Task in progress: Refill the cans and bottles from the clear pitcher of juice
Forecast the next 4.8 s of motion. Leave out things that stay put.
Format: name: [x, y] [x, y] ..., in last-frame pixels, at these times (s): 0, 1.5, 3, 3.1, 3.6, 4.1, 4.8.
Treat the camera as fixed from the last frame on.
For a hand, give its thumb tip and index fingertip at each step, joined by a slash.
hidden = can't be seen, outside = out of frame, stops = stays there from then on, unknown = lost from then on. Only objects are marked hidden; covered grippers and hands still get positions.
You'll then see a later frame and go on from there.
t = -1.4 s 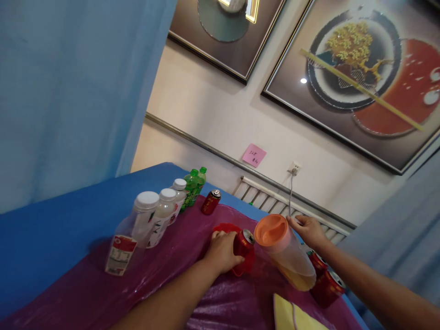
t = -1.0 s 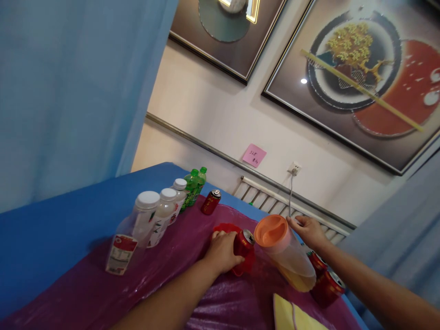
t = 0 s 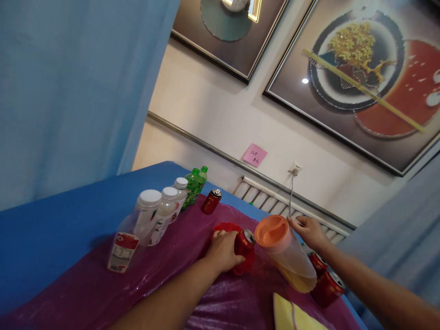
clear pitcher with orange lid: [287, 255] [285, 256] hidden [286, 251] [297, 246] stops
red can with silver top: [244, 244] [244, 244] [245, 229] [246, 228] [251, 232] [260, 238] [262, 248]
left hand: [244, 262]/[239, 241] [244, 262]/[239, 241] [247, 243]/[242, 223] [248, 242]/[243, 223] [251, 244]/[247, 223] [255, 249]/[254, 228] [254, 260]/[256, 234]

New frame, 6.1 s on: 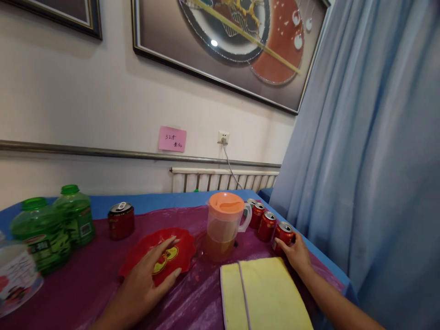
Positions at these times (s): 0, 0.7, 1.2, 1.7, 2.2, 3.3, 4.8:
red can with black top band: [121, 220] [121, 220] [121, 220] [121, 220] [121, 220] [121, 220] [167, 255]
yellow cloth: [263, 296] [265, 302] [263, 292] [272, 299] [266, 305] [235, 316] [251, 292]
left hand: [176, 267]/[174, 239] [168, 257]/[168, 239] [170, 260]/[173, 244] [172, 263]/[176, 248] [172, 264]/[176, 248] [158, 270]/[165, 250] [167, 263]/[157, 239]
right hand: [277, 237]/[286, 233] outside/[254, 314] [274, 296]/[270, 293] [250, 312]/[245, 313] [255, 309]/[251, 306] [191, 327]/[183, 313] [153, 275]/[177, 238]

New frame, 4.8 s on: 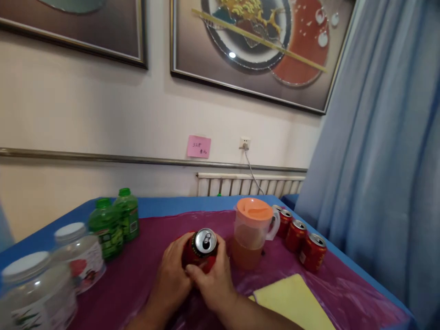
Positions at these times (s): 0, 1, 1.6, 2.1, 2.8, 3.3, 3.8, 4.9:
clear pitcher with orange lid: [251, 233] [251, 233] [251, 233] [251, 233] [251, 233] [251, 233] [248, 236] [238, 228]
red can with black top band: [201, 252] [204, 253] [202, 254] [202, 253] [195, 245] [193, 246] [197, 247] [202, 251]
left hand: [202, 259]/[193, 236] [204, 264]/[202, 238] [204, 265]/[203, 236] [205, 266]/[203, 235] [202, 255]/[193, 235] [197, 255]/[188, 236] [197, 262]/[191, 240] [198, 271]/[194, 244]
right hand: [191, 268]/[210, 236] [196, 264]/[214, 233] [200, 264]/[213, 234] [197, 265]/[213, 236] [202, 266]/[217, 235] [278, 220]/[283, 207] [270, 212]/[273, 226] [236, 195]/[256, 199]

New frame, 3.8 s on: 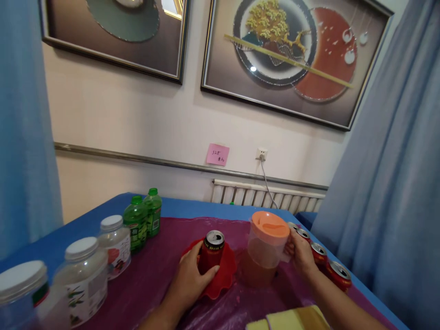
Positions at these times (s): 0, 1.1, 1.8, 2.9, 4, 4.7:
clear pitcher with orange lid: [265, 248] [259, 238] [257, 240] [256, 244] stops
red can with black top band: [212, 251] [214, 257] [214, 259] stops
left hand: [213, 266]/[208, 243] [213, 276]/[211, 248] [214, 278]/[212, 248] [215, 280]/[212, 249] stops
right hand: [288, 227]/[290, 242] [257, 205]/[276, 211] [252, 208]/[273, 212] [252, 210]/[272, 215] stops

